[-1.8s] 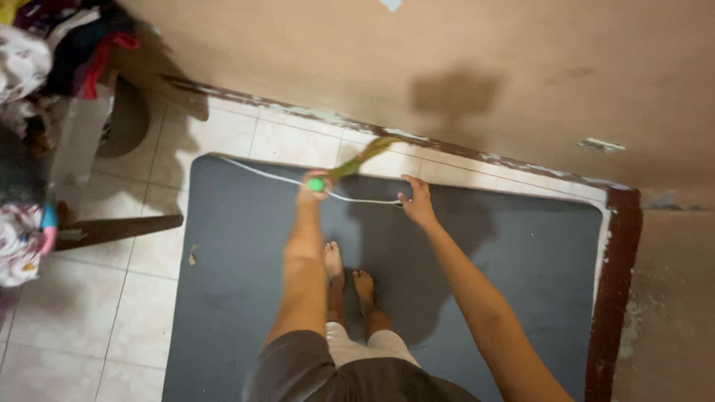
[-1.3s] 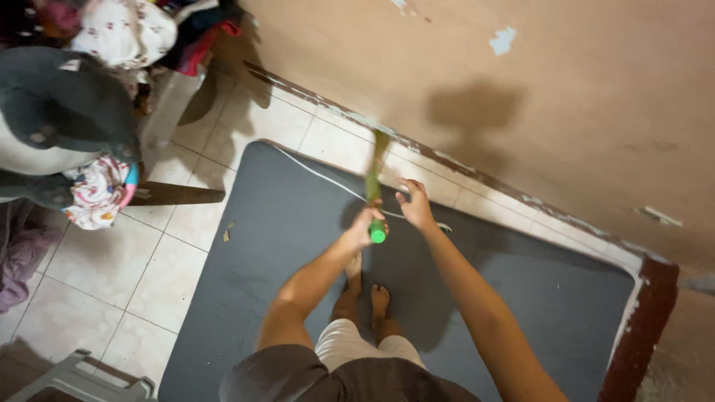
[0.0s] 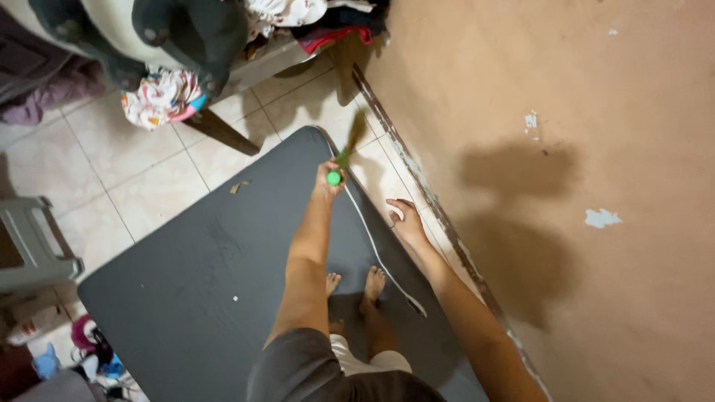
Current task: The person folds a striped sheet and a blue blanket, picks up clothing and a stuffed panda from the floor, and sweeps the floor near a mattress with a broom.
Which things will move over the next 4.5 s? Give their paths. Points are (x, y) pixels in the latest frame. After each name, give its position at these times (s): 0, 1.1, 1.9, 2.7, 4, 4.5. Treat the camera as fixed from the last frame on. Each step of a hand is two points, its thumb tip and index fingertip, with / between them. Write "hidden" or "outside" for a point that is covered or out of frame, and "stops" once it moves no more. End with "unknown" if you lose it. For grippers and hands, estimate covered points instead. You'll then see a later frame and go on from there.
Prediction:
green-handled broom: (344, 156) (431, 256) outside outside (450, 299) (442, 290)
left hand: (341, 162)/(339, 156) (435, 270)/(433, 262) outside outside (446, 302)/(444, 305) (436, 264)/(436, 269)
right hand: (391, 213)/(388, 201) (462, 280)/(468, 266) outside outside (462, 382)/(463, 369) (446, 297)/(445, 289)

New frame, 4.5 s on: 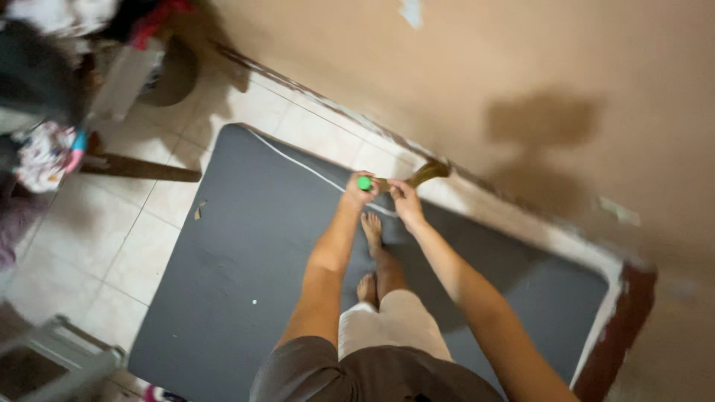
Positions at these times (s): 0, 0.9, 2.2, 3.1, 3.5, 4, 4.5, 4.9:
green-handled broom: (387, 184) (258, 134) (74, 207) outside outside outside outside outside
left hand: (369, 166)/(370, 170) (270, 134)/(270, 134) outside outside outside outside outside (93, 391)/(109, 385)
right hand: (391, 187)/(387, 181) (323, 139)/(317, 140) (96, 198)/(85, 201) outside outside outside outside (67, 398)/(75, 400)

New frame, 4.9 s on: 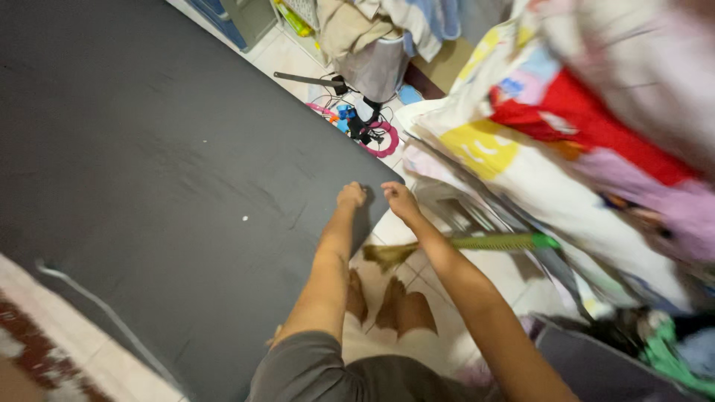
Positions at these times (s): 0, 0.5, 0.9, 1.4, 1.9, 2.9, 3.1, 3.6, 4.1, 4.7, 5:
gray mattress: (145, 179) (257, 184) (243, 194) (119, 251) outside outside outside outside outside outside outside
left hand: (367, 187)/(360, 186) (407, 179)/(401, 164) (407, 183)/(393, 174) (343, 235)/(325, 233) (172, 313)/(161, 306) (13, 133)/outside outside outside outside outside outside
right hand: (383, 191)/(381, 185) (408, 191)/(408, 186) (405, 207)/(403, 201) (360, 210)/(358, 210) (156, 216)/(170, 233) (30, 264)/(24, 264) (69, 246)/(47, 248) outside outside outside outside

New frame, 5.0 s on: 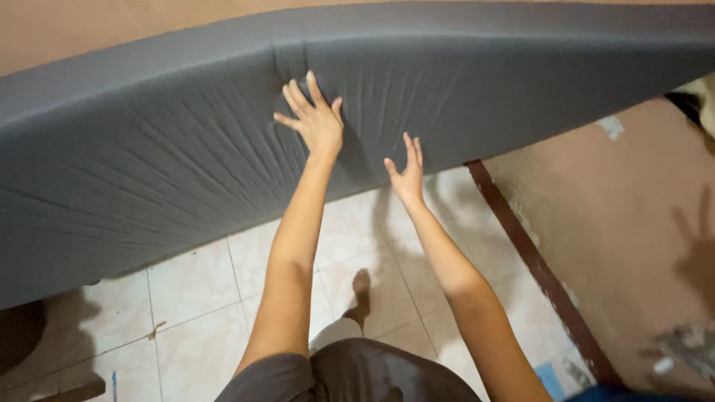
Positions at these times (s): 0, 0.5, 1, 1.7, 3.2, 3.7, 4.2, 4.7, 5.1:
gray mattress: (324, 134) (337, 61) (292, 111) (286, 159) (315, 111) stops
left hand: (340, 100)/(308, 78) (290, 38)/(254, 19) (366, 66)/(330, 40) (369, 103)/(344, 81) (363, 226)/(347, 222) (318, 334)/(307, 343) outside outside outside
right hand: (386, 161)/(406, 134) (409, 71)/(432, 33) (385, 110)/(389, 85) (432, 56)/(443, 54) (359, 156)/(350, 154) (272, 313)/(266, 321) outside outside outside

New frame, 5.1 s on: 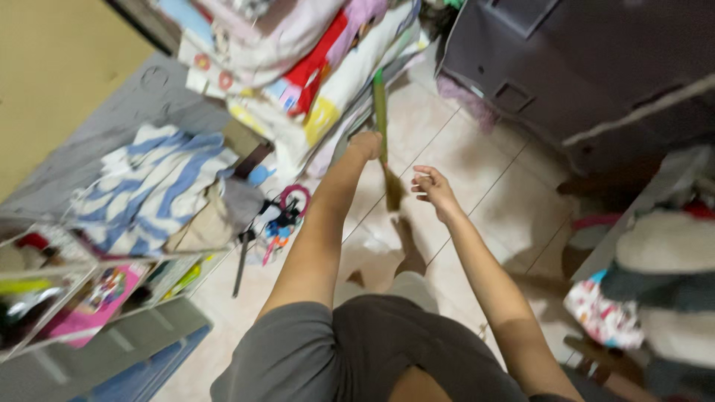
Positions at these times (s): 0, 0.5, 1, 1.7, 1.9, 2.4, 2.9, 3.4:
green-handled broom: (382, 140) (380, 153) (376, 181) (329, 356) outside outside outside (228, 383)
left hand: (376, 146)/(376, 142) (387, 89)/(386, 84) (370, 165)/(370, 149) outside outside outside outside outside
right hand: (418, 179)/(415, 170) (437, 129)/(430, 123) (398, 163)/(393, 161) outside outside outside outside outside

